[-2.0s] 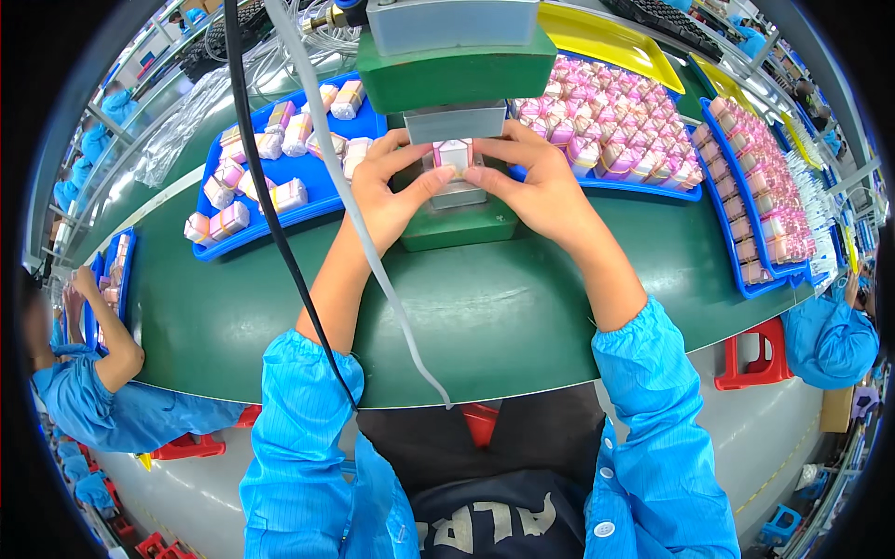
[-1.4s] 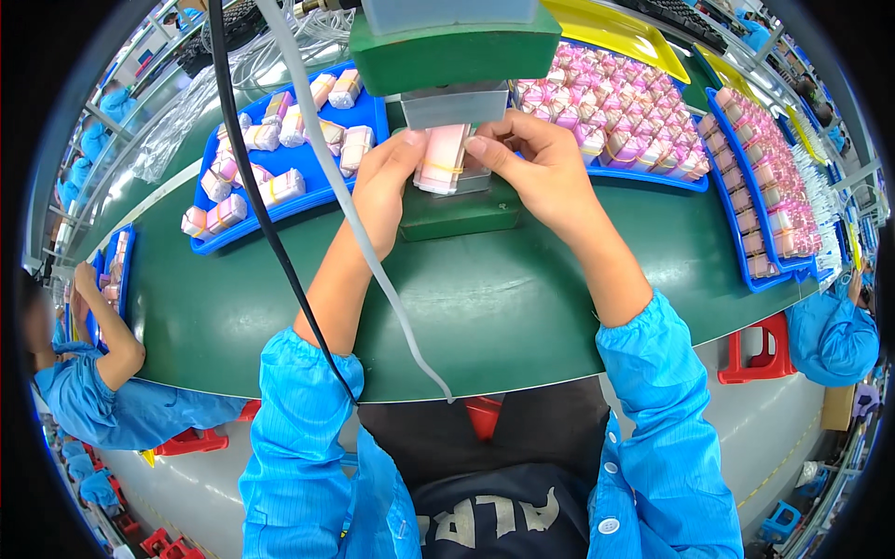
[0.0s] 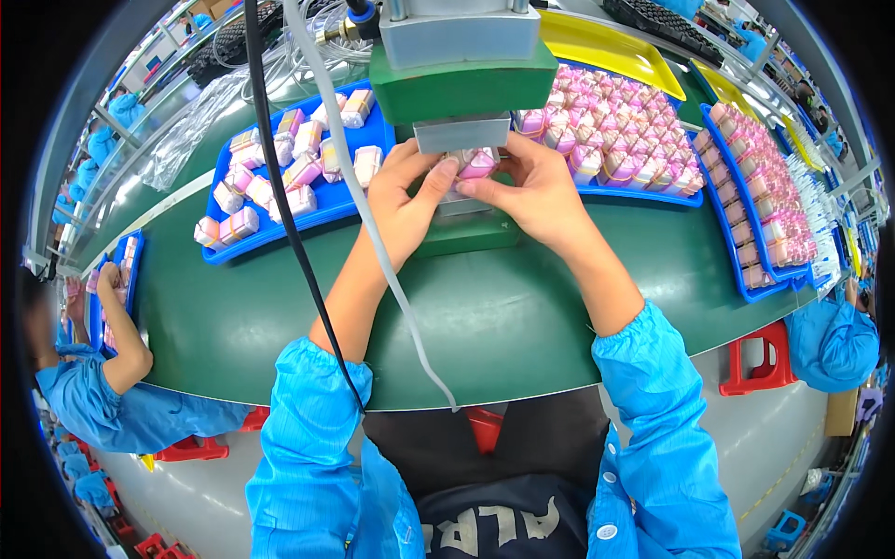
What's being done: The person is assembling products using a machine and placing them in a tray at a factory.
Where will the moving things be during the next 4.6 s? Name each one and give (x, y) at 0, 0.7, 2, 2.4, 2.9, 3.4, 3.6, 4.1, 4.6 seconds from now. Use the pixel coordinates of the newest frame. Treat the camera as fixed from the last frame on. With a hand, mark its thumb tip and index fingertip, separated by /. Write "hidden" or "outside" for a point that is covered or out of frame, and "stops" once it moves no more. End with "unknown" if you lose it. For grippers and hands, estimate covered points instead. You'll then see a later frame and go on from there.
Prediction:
pink and white banded product: (474, 164) (461, 165) (462, 166) (461, 183) (462, 184) (460, 174) (460, 169) (465, 177) (459, 166)
left hand: (451, 167)/(448, 148) (451, 177)/(445, 153) (455, 185)/(452, 164) (451, 187)/(448, 165) (450, 190)/(451, 169) (450, 191)/(449, 166) (452, 188)/(446, 165) (452, 176)/(450, 171) (455, 166)/(442, 152)
right hand: (464, 186)/(467, 140) (468, 180)/(469, 150) (469, 186)/(483, 169) (469, 186)/(484, 171) (469, 188)/(483, 177) (469, 189)/(474, 167) (469, 188)/(472, 164) (471, 170)/(474, 168) (473, 164)/(471, 149)

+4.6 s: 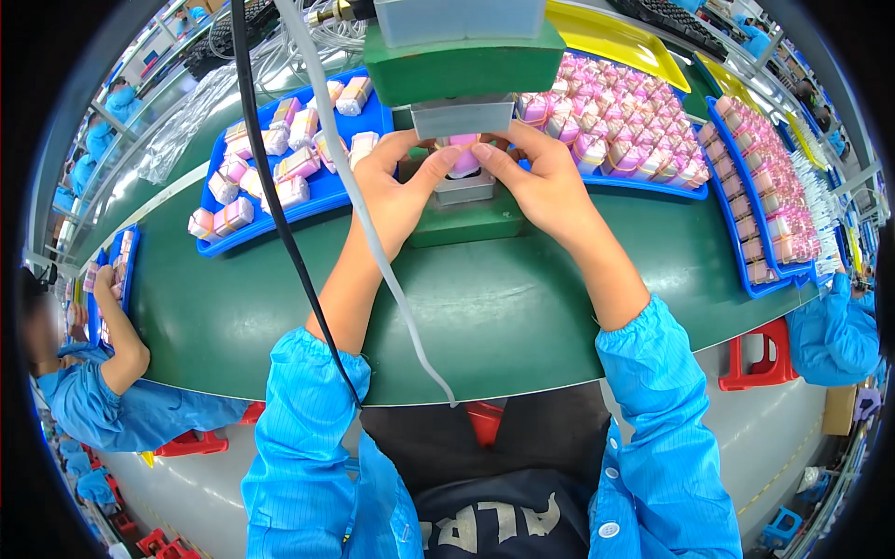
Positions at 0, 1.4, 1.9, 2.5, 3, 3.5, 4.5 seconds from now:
pink and white banded product: (461, 154) (462, 171) (461, 161) (461, 173) (463, 172) (462, 154) (406, 134)
left hand: (457, 153)/(445, 140) (452, 178)/(446, 151) (452, 180)/(443, 148) (451, 183)/(449, 157) (451, 183)/(449, 156) (449, 161)/(444, 144) (376, 118)/(401, 101)
right hand: (476, 152)/(474, 137) (476, 174)/(483, 149) (474, 174)/(478, 144) (473, 177)/(486, 158) (475, 175)/(492, 163) (472, 161)/(474, 139) (546, 142)/(546, 113)

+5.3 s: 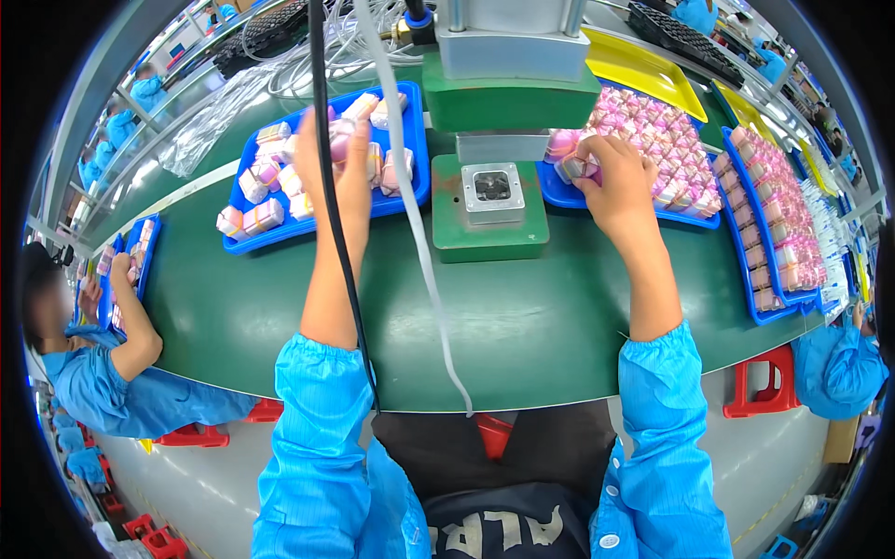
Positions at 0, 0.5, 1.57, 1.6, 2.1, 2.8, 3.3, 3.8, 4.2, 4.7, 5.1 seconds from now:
pink and white banded product: (575, 168) (541, 160) (490, 175) (489, 175) (491, 176) (491, 193) (495, 183) (495, 193) stops
left hand: (368, 125)/(322, 107) (456, 164)/(453, 146) (489, 189)/(475, 162) (487, 191)/(472, 164) (487, 194)/(479, 167) (483, 202)/(480, 176) stops
right hand: (585, 181)/(582, 155) (529, 172)/(538, 129) (501, 192)/(504, 160) (500, 193)/(502, 159) (500, 195)/(503, 163) (500, 202)/(498, 172) (505, 201)/(502, 170) (505, 202)/(502, 169) (504, 203)/(499, 173) stops

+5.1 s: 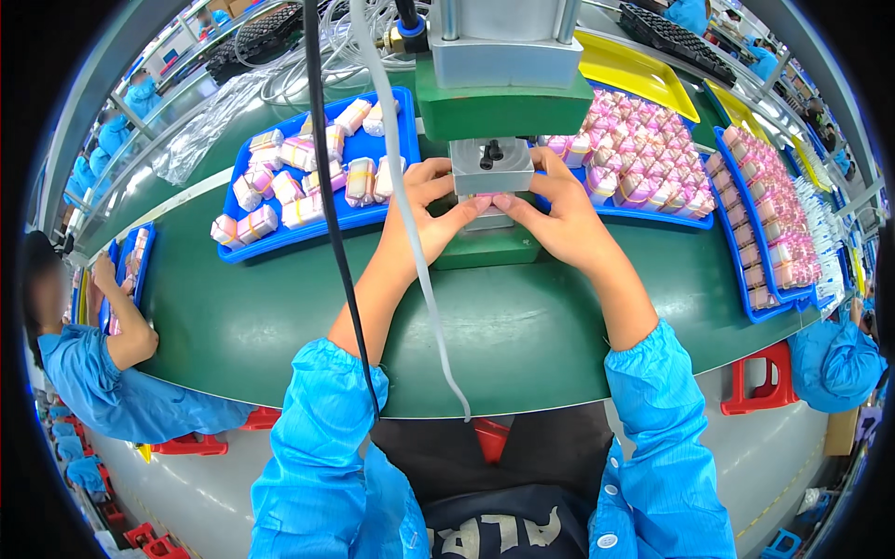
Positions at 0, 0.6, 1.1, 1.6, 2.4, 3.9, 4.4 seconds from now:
pink and white banded product: (491, 200) (491, 202) (490, 198) (494, 192) (457, 190) (297, 149) (297, 149)
pink and white banded product: (601, 184) (601, 184) (601, 184) (601, 184) (601, 184) (486, 184) (491, 184)
left hand: (482, 206)/(479, 182) (482, 212)/(479, 184) (479, 206)/(471, 180) (479, 184)/(475, 181) (439, 158)/(463, 146) (371, 143)/(375, 134) (412, 158)/(417, 140)
right hand: (499, 205)/(499, 183) (502, 208)/(500, 182) (501, 205)/(501, 178) (512, 178)/(496, 180) (580, 173)/(584, 144) (484, 198)/(491, 160) (490, 202)/(498, 165)

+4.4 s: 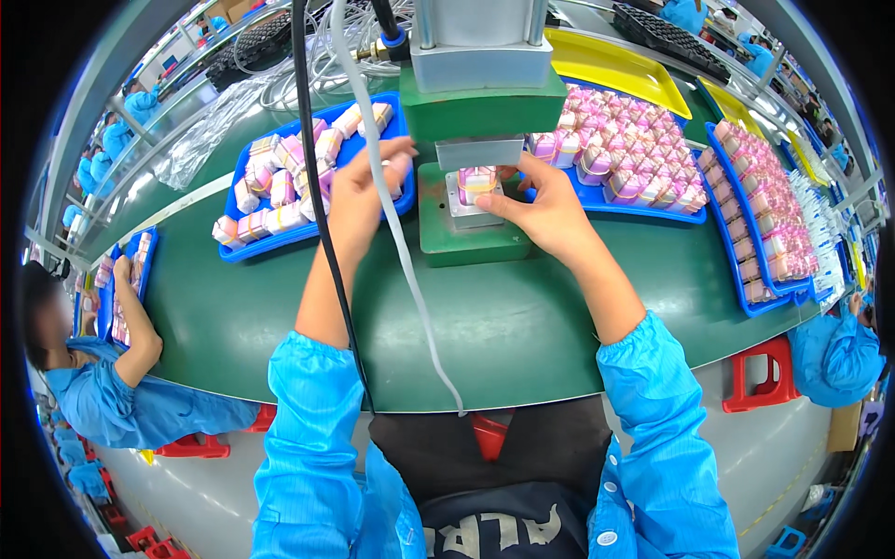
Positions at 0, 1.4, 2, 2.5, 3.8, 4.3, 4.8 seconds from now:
left hand: (400, 162)/(405, 144) (464, 202)/(461, 174) (462, 205)/(461, 183) (461, 204)/(458, 179) (463, 193)/(455, 167) (462, 202)/(456, 175) (461, 205)/(457, 181)
right hand: (477, 202)/(485, 165) (488, 202)/(494, 177) (488, 204)/(490, 178) (487, 203)/(497, 185) (483, 197)/(486, 163) (487, 202)/(491, 173) (488, 203)/(488, 175)

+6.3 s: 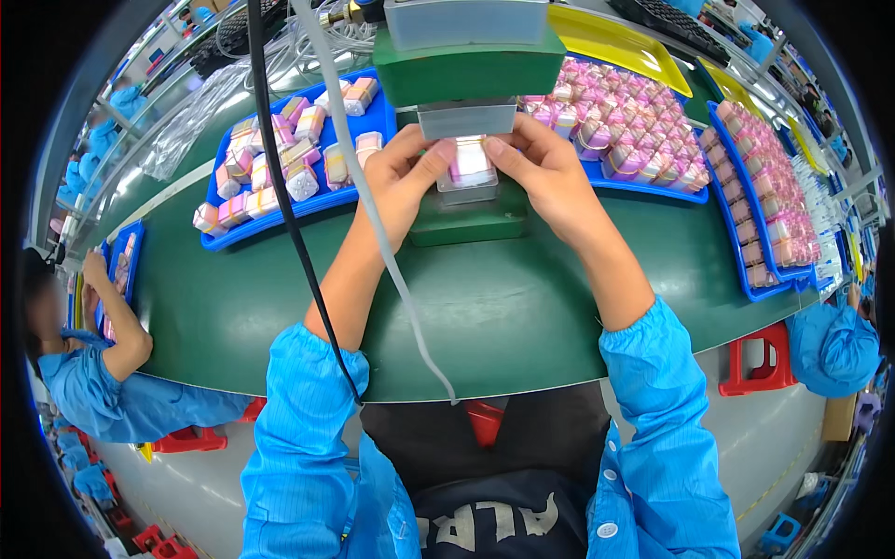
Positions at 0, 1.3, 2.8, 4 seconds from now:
pink and white banded product: (468, 161) (408, 146) (300, 180) (300, 180)
pink and white banded product: (562, 122) (565, 126) (465, 163) (466, 156)
left hand: (449, 145)/(456, 137) (385, 124)/(422, 126) (455, 177)/(449, 148) (456, 174)/(450, 150)
right hand: (484, 144)/(480, 124) (554, 146)/(555, 106) (481, 177)/(482, 146) (488, 174)/(483, 148)

